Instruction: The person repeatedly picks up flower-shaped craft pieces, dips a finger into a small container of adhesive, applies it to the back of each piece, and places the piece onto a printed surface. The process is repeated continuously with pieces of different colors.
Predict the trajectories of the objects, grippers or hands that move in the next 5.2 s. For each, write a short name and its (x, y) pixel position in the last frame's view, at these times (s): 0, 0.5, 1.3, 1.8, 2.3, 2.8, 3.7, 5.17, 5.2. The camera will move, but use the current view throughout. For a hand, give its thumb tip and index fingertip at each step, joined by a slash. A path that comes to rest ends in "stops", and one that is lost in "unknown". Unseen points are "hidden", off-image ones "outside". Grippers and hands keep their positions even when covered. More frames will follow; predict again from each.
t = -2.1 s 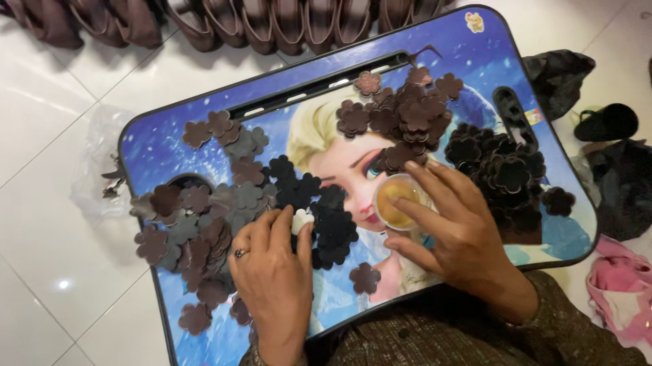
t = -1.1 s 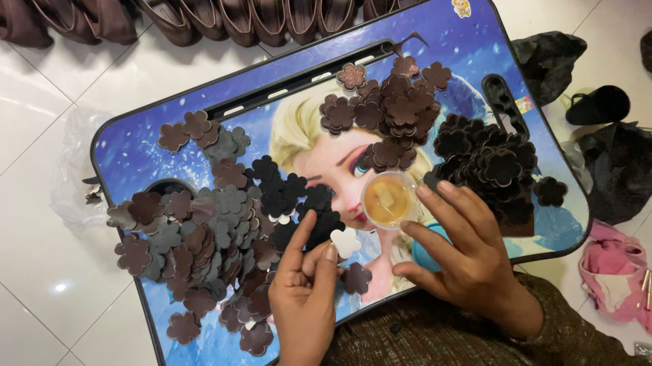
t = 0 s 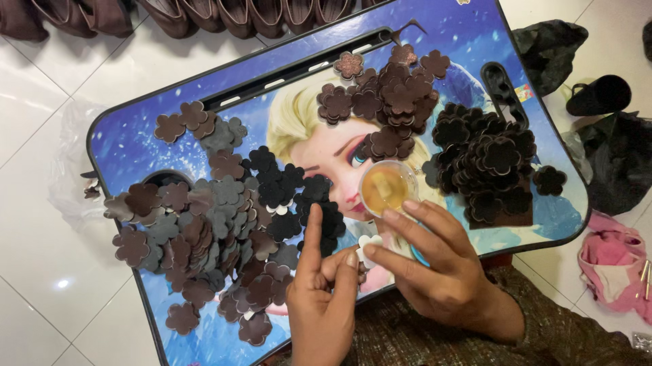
black flower cutout with white back: (370, 247) (366, 250) (381, 276) (396, 256) (386, 256) (393, 273) (378, 274) (379, 257) (379, 257)
brown flower cutout: hidden hidden hidden (282, 293) (279, 283) (364, 266) (374, 275) (379, 259) (379, 259)
left hand: (351, 259)/(311, 212) (347, 259)/(306, 215) (366, 270)/(340, 223) (269, 286)/(260, 268) (289, 293)/(282, 283) (349, 264)/(345, 229) (343, 264)/(346, 225) (376, 271)/(324, 220) (377, 271)/(322, 220)
right hand: (393, 258)/(372, 249) (388, 261)/(366, 251) (397, 274)/(404, 248) (414, 257)/(434, 212) (404, 259)/(423, 198) (407, 271)/(414, 188) (391, 274)/(398, 191) (392, 267)/(400, 187) (393, 266)/(401, 187)

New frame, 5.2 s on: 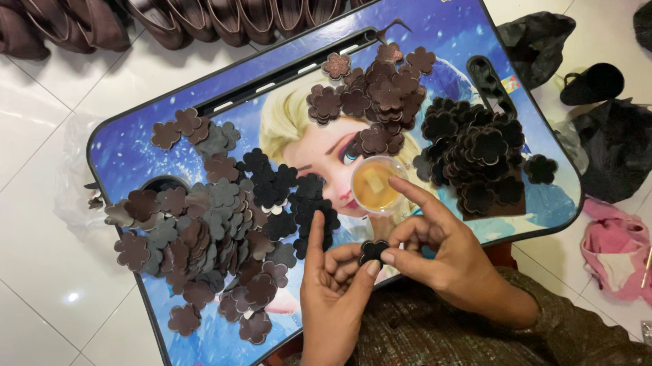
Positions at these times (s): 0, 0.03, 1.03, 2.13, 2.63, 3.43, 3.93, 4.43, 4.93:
black flower cutout with white back: (374, 252) (374, 252) (379, 259) (407, 258) hidden hidden hidden hidden hidden
brown flower cutout: (374, 254) (374, 254) (378, 261) (406, 259) hidden hidden hidden hidden hidden
left hand: (372, 265)/(319, 218) (372, 266)/(317, 219) (374, 269)/(319, 221) (375, 269)/(332, 220) (256, 285)/(240, 274) (261, 244)/(245, 231) (311, 264)/(304, 254) (317, 228)/(300, 209) (334, 229)/(310, 206)
right hand: (387, 260)/(392, 182) (387, 260)/(392, 182) (388, 263)/(391, 183) (422, 262)/(444, 180) (483, 202)/(563, 151) (378, 232)/(381, 183) (361, 235)/(368, 184) (375, 251)/(390, 201) (383, 261)/(397, 218)

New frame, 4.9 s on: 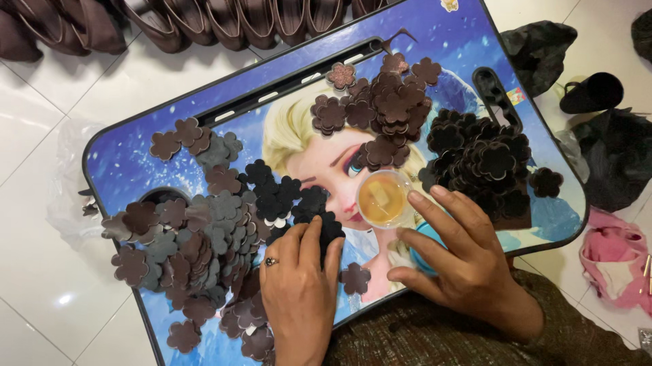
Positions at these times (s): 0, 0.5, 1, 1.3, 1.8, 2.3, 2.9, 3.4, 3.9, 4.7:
black flower cutout with white back: hidden hidden (357, 256) (366, 261) (367, 262) (368, 263) (375, 290) (385, 262) (379, 290) (384, 303)
brown flower cutout: hidden hidden hidden hidden hidden hidden hidden (311, 272) (342, 286) (381, 304)
left hand: (339, 243)/(314, 220) (313, 238)/(307, 225) (346, 263)/(332, 234) (354, 267)/(341, 239) (352, 267)/(332, 230) (351, 267)/(321, 228) (357, 281)/(336, 238) (314, 285)/(293, 269) (335, 288)/(325, 267) (346, 285)/(351, 248)
right hand: (389, 277)/(404, 234) (419, 293)/(417, 246) (403, 274)/(379, 262) (395, 274)/(372, 262) (392, 278)/(371, 265) (395, 276)/(376, 266) (393, 284)/(395, 255) (409, 266)/(427, 206) (401, 288)/(399, 210) (399, 298)/(383, 213)

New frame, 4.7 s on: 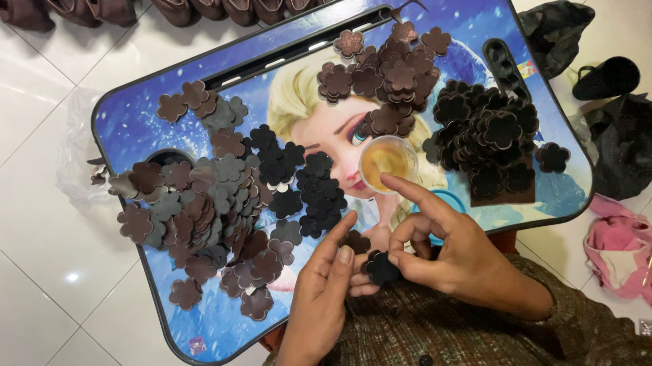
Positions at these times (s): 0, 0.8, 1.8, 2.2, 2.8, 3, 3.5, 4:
black flower cutout with white back: (382, 267) (377, 267) (380, 246) (382, 249) (400, 241) (484, 185) hidden hidden
brown flower cutout: (379, 269) (376, 269) (380, 247) (382, 251) (400, 242) (484, 186) hidden hidden
left hand: (346, 248)/(352, 217) (375, 277)/(347, 218) (371, 260)/(320, 211) (378, 260)/(327, 209) (366, 248)/(332, 207) (318, 222)/(306, 202) (321, 212)/(302, 192) (307, 229)/(300, 224)
right hand: (397, 262)/(385, 179) (393, 268)/(377, 183) (395, 251)/(400, 176) (392, 251)/(396, 176) (412, 245)/(425, 170) (480, 191)/(558, 120) (504, 174)/(595, 112) (390, 217)/(399, 166)

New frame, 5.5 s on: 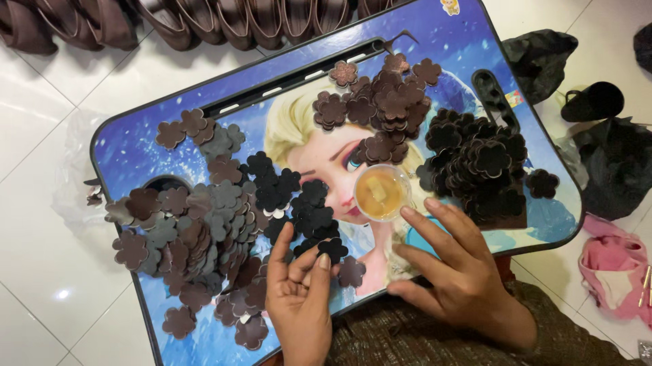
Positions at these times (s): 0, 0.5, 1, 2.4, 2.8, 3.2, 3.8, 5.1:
black flower cutout with white back: (332, 250) (343, 256) (360, 263) (369, 276) (372, 289) (371, 273) (368, 285) (387, 289)
brown flower cutout: hidden hidden hidden hidden hidden (249, 298) (277, 289) (374, 304)
left hand: (324, 260)/(289, 228) (337, 272)/(283, 233) (349, 277)/(295, 234) (350, 279)/(304, 234) (348, 283)/(325, 247) (270, 295)/(244, 289) (291, 284)/(270, 270) (330, 275)/(345, 245)
right hand: (389, 288)/(399, 246) (407, 293)/(387, 272) (390, 281)/(363, 266) (392, 265)/(395, 240) (393, 286)/(402, 235) (394, 276)/(404, 220) (390, 289)/(398, 228) (401, 283)/(395, 203)

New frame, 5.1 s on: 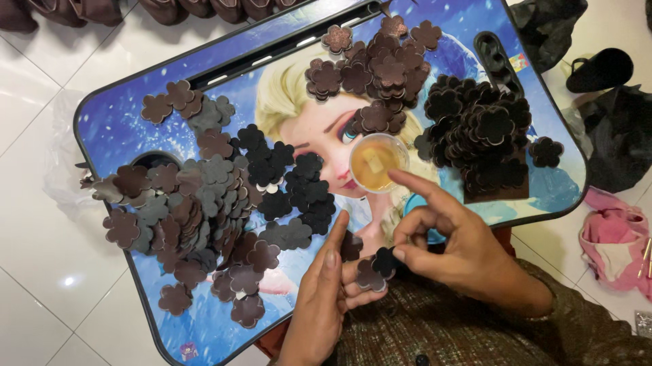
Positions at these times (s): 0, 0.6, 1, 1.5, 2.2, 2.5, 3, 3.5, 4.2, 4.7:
black flower cutout with white back: (385, 261) (399, 250) (396, 246) (393, 241) (383, 244) (376, 250) (376, 260) (377, 258) (371, 264) (378, 266)
brown flower cutout: (371, 274) (259, 252) (249, 255) stops
left hand: (326, 249)/(342, 220) (277, 257)/(238, 233) (217, 228)/(177, 200) (171, 259)/(157, 228) (255, 266)/(230, 246) (252, 262)/(236, 259) (276, 267)/(268, 252) (187, 255)/(173, 242) (275, 243)/(259, 233) (193, 245)/(176, 231)
right hand: (399, 255)/(392, 174) (414, 246)/(415, 164) (411, 243)/(414, 163) (409, 237)/(411, 159) (400, 241)/(403, 162) (394, 247)/(395, 169) (393, 257)/(392, 175) (394, 256)/(395, 178) (387, 261)/(388, 183) (394, 262)/(397, 184)

